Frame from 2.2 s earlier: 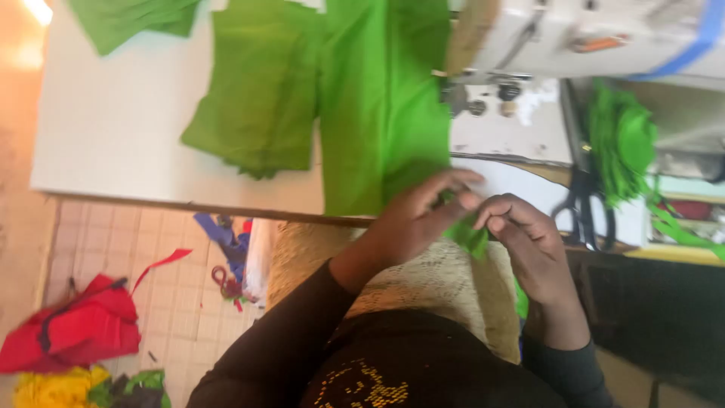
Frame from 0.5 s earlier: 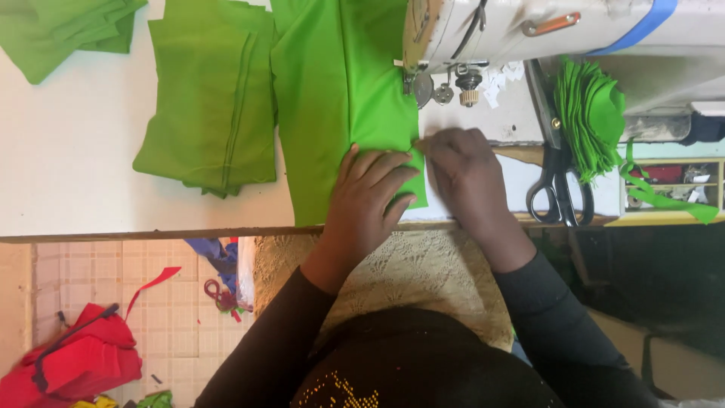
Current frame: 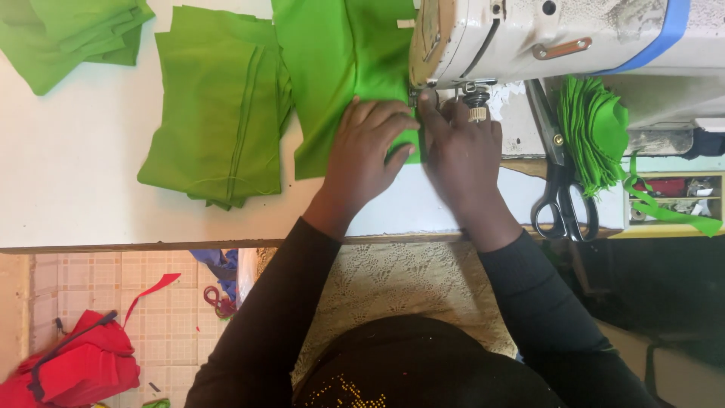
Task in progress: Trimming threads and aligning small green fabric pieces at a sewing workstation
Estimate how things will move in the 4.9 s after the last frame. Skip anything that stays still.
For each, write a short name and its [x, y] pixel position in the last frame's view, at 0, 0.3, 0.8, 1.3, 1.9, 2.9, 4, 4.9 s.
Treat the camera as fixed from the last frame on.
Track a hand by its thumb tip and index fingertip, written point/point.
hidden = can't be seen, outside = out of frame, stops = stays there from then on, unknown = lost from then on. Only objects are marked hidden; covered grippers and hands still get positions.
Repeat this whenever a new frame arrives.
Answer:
long green fabric panel: [349, 68] [356, 57] [355, 45] [338, 27] [357, 15] stops
long green fabric panel: [213, 116] [213, 116] [213, 116] [213, 116] [216, 126] [407, 231] [403, 195] [389, 224]
small green fabric piece: [406, 138] [409, 126] [407, 117] [382, 95] [382, 95] hidden hidden hidden
small green fabric piece: hidden hidden hidden hidden hidden hidden [640, 181] [419, 161]
left hand: [413, 149]/[416, 128] [414, 136]/[410, 120] [411, 126]/[403, 114] [324, 62]/[330, 47] [216, 124]/[220, 136] [362, 172]/[378, 171] [588, 179]/[627, 170] [399, 141]/[396, 134]
right hand: [436, 124]/[423, 105] [559, 106]/[564, 94] [659, 159]/[661, 139] [533, 204]/[533, 176] [534, 208]/[539, 175] [450, 358]/[406, 341] [626, 176]/[627, 179] [432, 201]/[439, 187]

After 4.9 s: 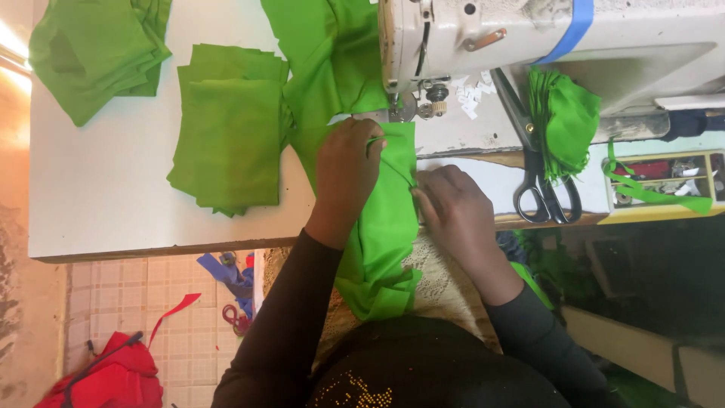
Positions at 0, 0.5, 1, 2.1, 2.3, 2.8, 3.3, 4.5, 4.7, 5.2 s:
long green fabric panel: [374, 215] [361, 199] [359, 189] [347, 159] [345, 162] [343, 166] [341, 166] [340, 172] stops
small green fabric piece: [397, 156] [399, 141] [393, 125] [370, 87] stops
small white label: hidden hidden hidden hidden hidden hidden hidden [409, 198] [408, 204] [400, 215]
left hand: [382, 142]/[378, 136] [404, 148]/[391, 122] [400, 143]/[386, 109] [394, 161]/[391, 130] [402, 194]/[406, 177] [408, 175]/[413, 165] [404, 175]/[411, 166] [406, 198]/[411, 197] [397, 194]/[403, 195] [387, 208]/[388, 211]
right hand: [414, 193]/[419, 180] [413, 173]/[414, 170] [667, 107]/[674, 95] [462, 118]/[477, 115] [465, 115]/[477, 113] [500, 110]/[508, 106] [471, 80]/[472, 78] [414, 195]/[416, 189] [412, 200]/[421, 186] [411, 231]/[408, 226]

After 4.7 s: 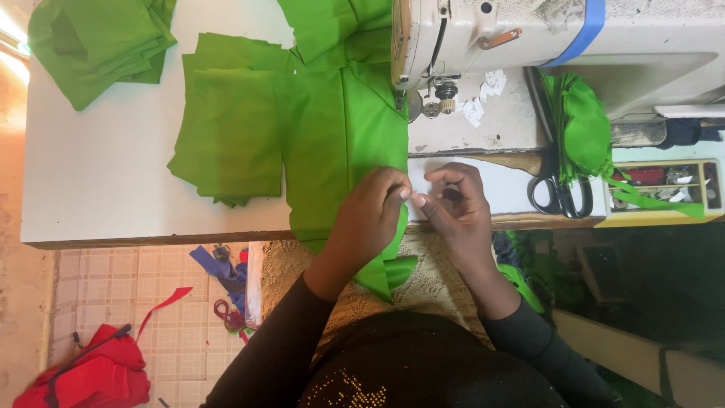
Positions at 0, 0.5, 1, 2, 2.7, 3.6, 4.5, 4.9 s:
long green fabric panel: [347, 164] [347, 164] [346, 161] [369, 121] [350, 117] stops
small green fabric piece: hidden hidden hidden hidden [444, 218] [393, 206] [399, 192] [402, 187]
small white label: [412, 197] [403, 209] [399, 196] [389, 82] stops
left hand: [402, 187]/[407, 188] [391, 201]/[392, 204] [390, 192]/[383, 178] [385, 85]/[371, 49] [444, 210]/[440, 193] [402, 220]/[394, 227] [390, 193]/[385, 183] [405, 197]/[404, 177]
right hand: [417, 193]/[427, 179] [413, 225]/[411, 220] [401, 256]/[391, 232] [439, 148]/[433, 126] [465, 200]/[454, 194] [397, 178]/[397, 174] [405, 170]/[398, 163] [418, 160]/[410, 152]

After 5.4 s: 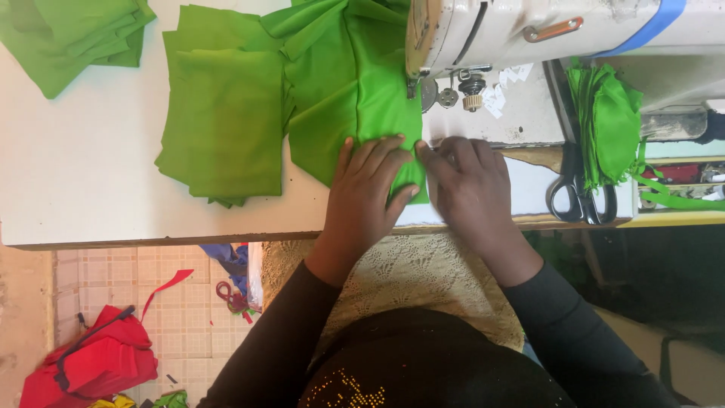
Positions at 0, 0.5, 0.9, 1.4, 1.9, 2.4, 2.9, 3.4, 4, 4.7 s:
long green fabric panel: [357, 100] [347, 57] [347, 36] [339, 31] [347, 23] stops
long green fabric panel: [222, 122] [222, 122] [222, 122] [222, 122] [220, 130] [301, 182] [560, 295] [400, 201] [384, 217] [402, 204]
small green fabric piece: [412, 177] [403, 112] [396, 90] [389, 79] hidden hidden hidden hidden hidden hidden
left hand: [419, 184]/[411, 156] [401, 120]/[403, 94] [401, 95]/[402, 63] [397, 99]/[398, 59] [241, 120]/[228, 129] [341, 201]/[339, 201] [435, 301]/[433, 272] [331, 192]/[348, 184] [429, 181]/[417, 127] [490, 238]/[498, 155]
right hand: [439, 161]/[421, 152] [444, 89]/[451, 88] [694, 143]/[712, 111] [693, 120]/[694, 93] [433, 199]/[424, 183] [465, 258]/[458, 178] [723, 303]/[701, 292] [414, 357]/[407, 334] [572, 203]/[578, 184] [583, 204]/[577, 195]

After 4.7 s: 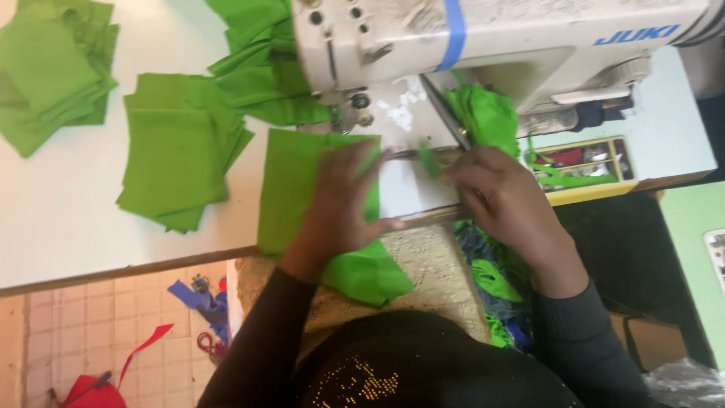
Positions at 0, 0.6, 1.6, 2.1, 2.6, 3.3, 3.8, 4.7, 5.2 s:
long green fabric panel: [326, 210] [305, 224] [307, 207] [300, 200] [299, 197] [286, 173] [280, 172] [283, 173] [280, 143]
small green fabric piece: [429, 160] [327, 154] [331, 138] [323, 128] [319, 124] [303, 91] [303, 91] [303, 91] hidden
small white label: hidden hidden hidden hidden hidden hidden [353, 184] [344, 189] [336, 142]
left hand: [400, 227]/[389, 156] [331, 156]/[314, 154] [340, 155]/[329, 125] [335, 144]/[320, 112] [335, 145]/[319, 111] [340, 192]/[343, 171] [347, 190]/[347, 177] [335, 191]/[327, 186] [329, 145]/[301, 115]
right hand: [451, 183]/[444, 176] [327, 196]/[332, 178] [430, 141]/[432, 133] [540, 108]/[543, 89] [540, 109]/[538, 97] [404, 133]/[410, 126] [362, 181]/[363, 176] [352, 253]/[344, 229] [333, 224]/[331, 197]

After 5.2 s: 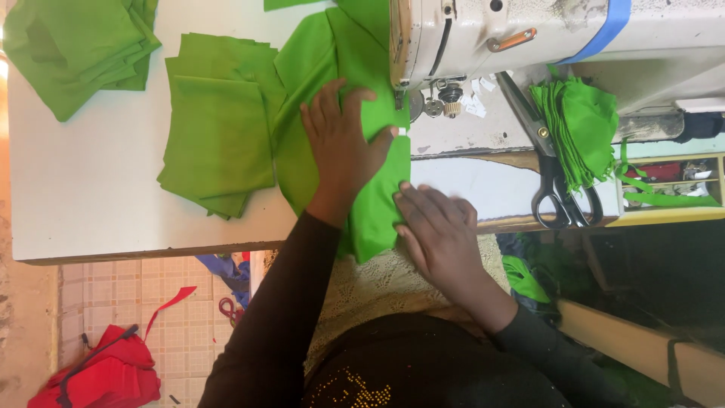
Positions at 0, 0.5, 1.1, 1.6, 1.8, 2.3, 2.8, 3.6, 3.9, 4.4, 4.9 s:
long green fabric panel: [342, 130] [350, 103] [350, 107] [339, 116] [339, 116] [339, 116] [340, 113] [330, 64] [331, 49] [329, 51] [312, 53]
small green fabric piece: hidden hidden [591, 98] [436, 295] [423, 269] [389, 192] [398, 184] [386, 120] [383, 99] [390, 109] [367, 105]
small white label: [400, 131] [389, 80] stops
left hand: [391, 133]/[368, 98] [392, 118]/[373, 67] [398, 198]/[397, 168] [426, 262]/[438, 258] [421, 271]/[422, 243] [381, 203]/[369, 205] [404, 202]/[403, 178] [393, 130]/[389, 111] [393, 105]/[389, 70] [395, 125]/[389, 72] [248, 117]/[225, 106]
right hand: [399, 230]/[395, 197] [499, 156]/[488, 135] [592, 111]/[601, 98] [460, 255]/[437, 257] [433, 256]/[422, 252] [407, 166]/[407, 159] [408, 151]/[408, 142] [445, 97]/[436, 85] [663, 116]/[674, 87] [646, 132]/[666, 99] [532, 167]/[511, 144]

